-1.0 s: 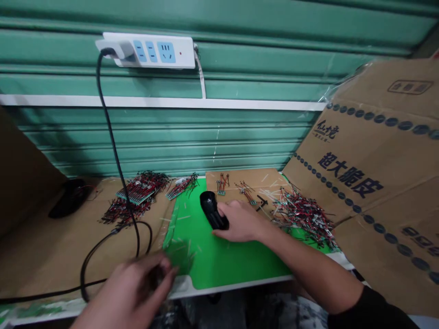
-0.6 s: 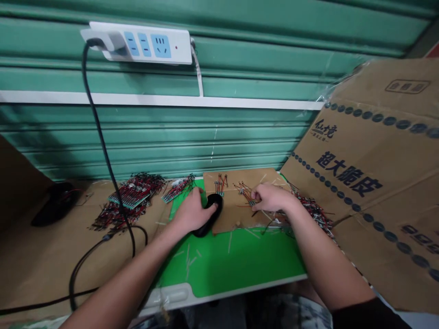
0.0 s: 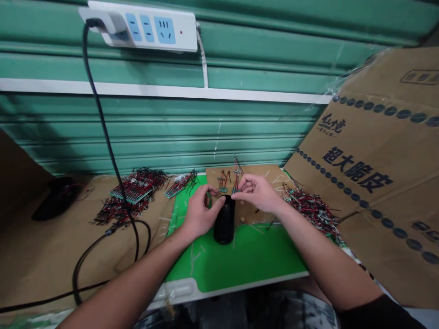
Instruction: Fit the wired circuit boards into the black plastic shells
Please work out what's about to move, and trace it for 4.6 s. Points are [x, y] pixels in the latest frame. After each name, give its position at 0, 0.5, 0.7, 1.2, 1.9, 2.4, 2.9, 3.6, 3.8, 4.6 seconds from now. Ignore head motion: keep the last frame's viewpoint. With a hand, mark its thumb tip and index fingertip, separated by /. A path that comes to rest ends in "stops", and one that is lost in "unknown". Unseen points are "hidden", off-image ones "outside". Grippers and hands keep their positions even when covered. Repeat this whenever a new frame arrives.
small wired circuit board: [235, 188] [224, 192] [223, 194] [211, 184] [212, 183] [223, 191] [221, 193] [222, 195] [223, 195] [222, 190]
small wired circuit board: hidden [227, 191] [226, 192] [235, 186] [240, 185] [250, 182] stops
left hand: [224, 198]/[219, 195] [222, 194]/[223, 198] [222, 196]/[222, 200] [212, 186]/[211, 189] [214, 186]/[213, 187] [226, 195]/[226, 198] [223, 192]/[221, 193] [223, 194]/[221, 197] [223, 194]/[221, 199] [222, 192]/[218, 195]
right hand: [231, 198]/[240, 191] [224, 194]/[229, 190] [222, 198]/[229, 194] [232, 189]/[237, 188] [241, 187]/[241, 189] [226, 191]/[221, 188] [222, 198]/[218, 201] [221, 200]/[219, 204] [221, 201]/[219, 205] [227, 190]/[225, 189]

